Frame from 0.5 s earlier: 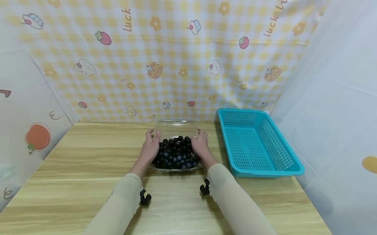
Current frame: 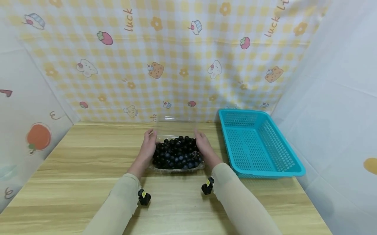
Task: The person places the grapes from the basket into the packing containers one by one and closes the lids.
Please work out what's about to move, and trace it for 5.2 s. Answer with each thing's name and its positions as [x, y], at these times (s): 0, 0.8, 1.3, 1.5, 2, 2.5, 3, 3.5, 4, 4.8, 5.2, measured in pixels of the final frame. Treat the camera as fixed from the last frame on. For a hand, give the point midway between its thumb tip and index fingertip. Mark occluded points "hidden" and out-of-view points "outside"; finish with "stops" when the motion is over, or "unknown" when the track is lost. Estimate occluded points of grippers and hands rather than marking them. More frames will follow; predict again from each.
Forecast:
left hand: [150, 129] [146, 124] [151, 118] [151, 123] [151, 138] [152, 147] [153, 154] [150, 158] [149, 157] [182, 163] [183, 162]
right hand: [195, 130] [198, 142] [191, 156] [188, 155] [198, 154] [203, 151] [202, 161] [199, 164] [199, 164] [198, 165] [198, 168]

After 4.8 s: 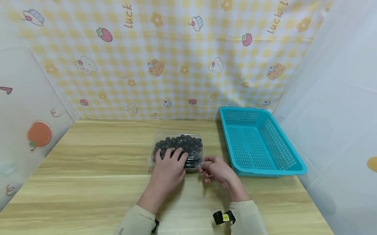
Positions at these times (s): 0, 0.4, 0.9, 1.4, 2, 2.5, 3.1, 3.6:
clear clamshell container of dark grapes: [178, 152] [178, 152] [178, 152] [177, 151] [178, 151] [178, 151] [179, 147] [182, 142]
left hand: [183, 161] [184, 160] [144, 156] [150, 164] [150, 164] [150, 164] [152, 160] [156, 155]
right hand: [198, 164] [198, 166] [198, 167] [197, 168] [199, 171] [200, 171] [200, 164] [201, 155]

